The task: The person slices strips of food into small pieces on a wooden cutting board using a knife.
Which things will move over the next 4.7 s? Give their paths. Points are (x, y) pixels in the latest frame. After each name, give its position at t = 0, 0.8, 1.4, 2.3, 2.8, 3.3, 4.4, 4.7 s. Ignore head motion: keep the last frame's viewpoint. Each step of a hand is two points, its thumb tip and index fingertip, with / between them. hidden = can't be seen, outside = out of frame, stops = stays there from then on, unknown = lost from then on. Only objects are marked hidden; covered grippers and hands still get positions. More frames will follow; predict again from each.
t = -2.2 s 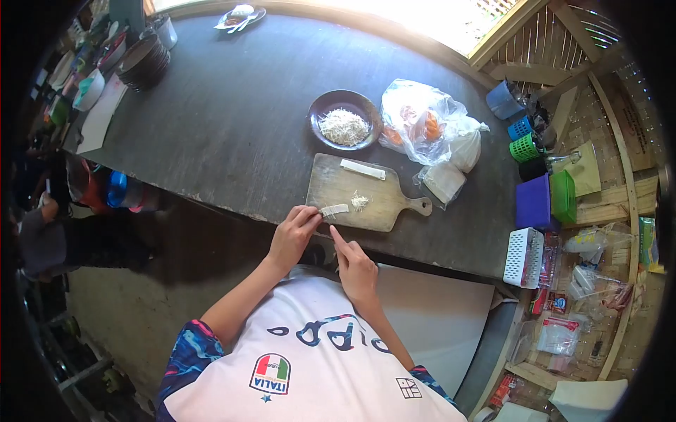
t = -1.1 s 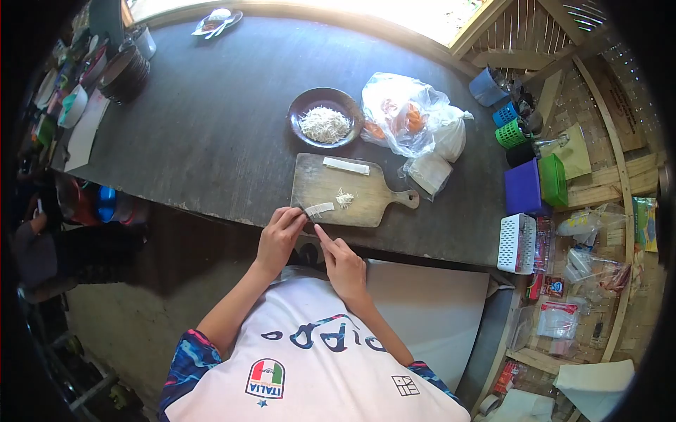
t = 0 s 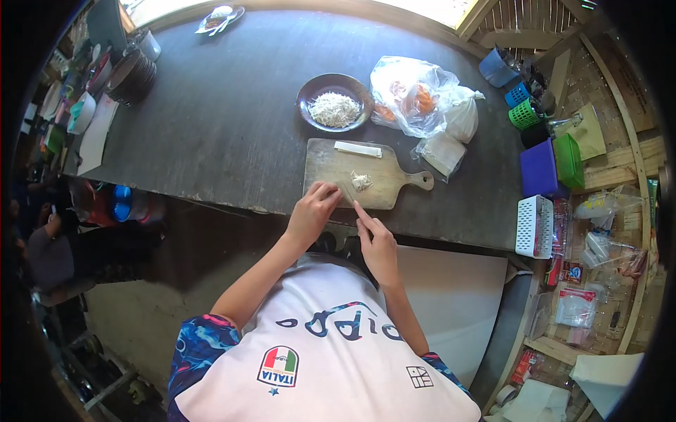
right hand: (358, 222)/(356, 201) (354, 232)/(351, 210) (357, 240)/(355, 216) (353, 228)/(350, 205) stops

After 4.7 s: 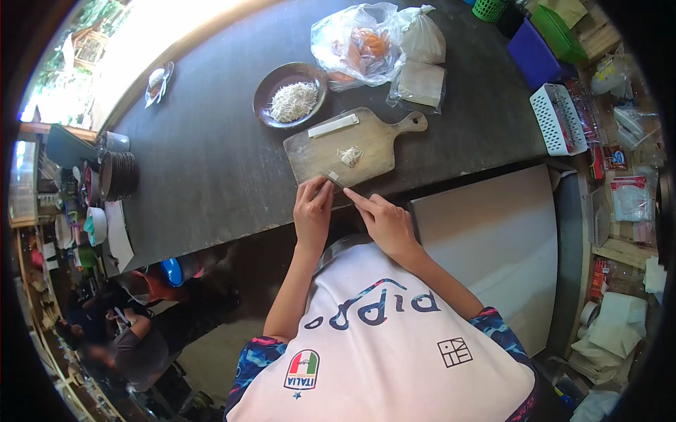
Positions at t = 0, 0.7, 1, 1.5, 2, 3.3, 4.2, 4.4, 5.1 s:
right hand: (358, 208)/(345, 189) (357, 208)/(345, 191) (355, 207)/(343, 189) (356, 211)/(347, 192) (351, 208)/(342, 188) (346, 211)/(340, 189) (342, 212)/(337, 190) (346, 206)/(341, 186) (356, 217)/(353, 197)

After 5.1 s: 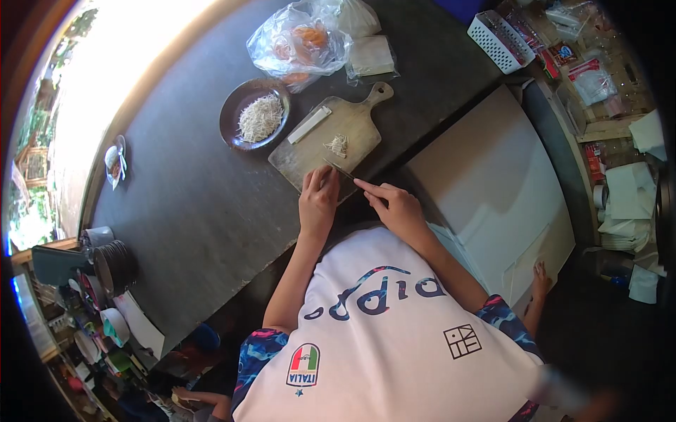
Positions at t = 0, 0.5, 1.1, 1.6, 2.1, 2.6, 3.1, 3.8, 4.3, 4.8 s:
right hand: (368, 197)/(357, 180) (361, 189)/(351, 173) (363, 192)/(353, 176) (358, 188)/(349, 173) stops

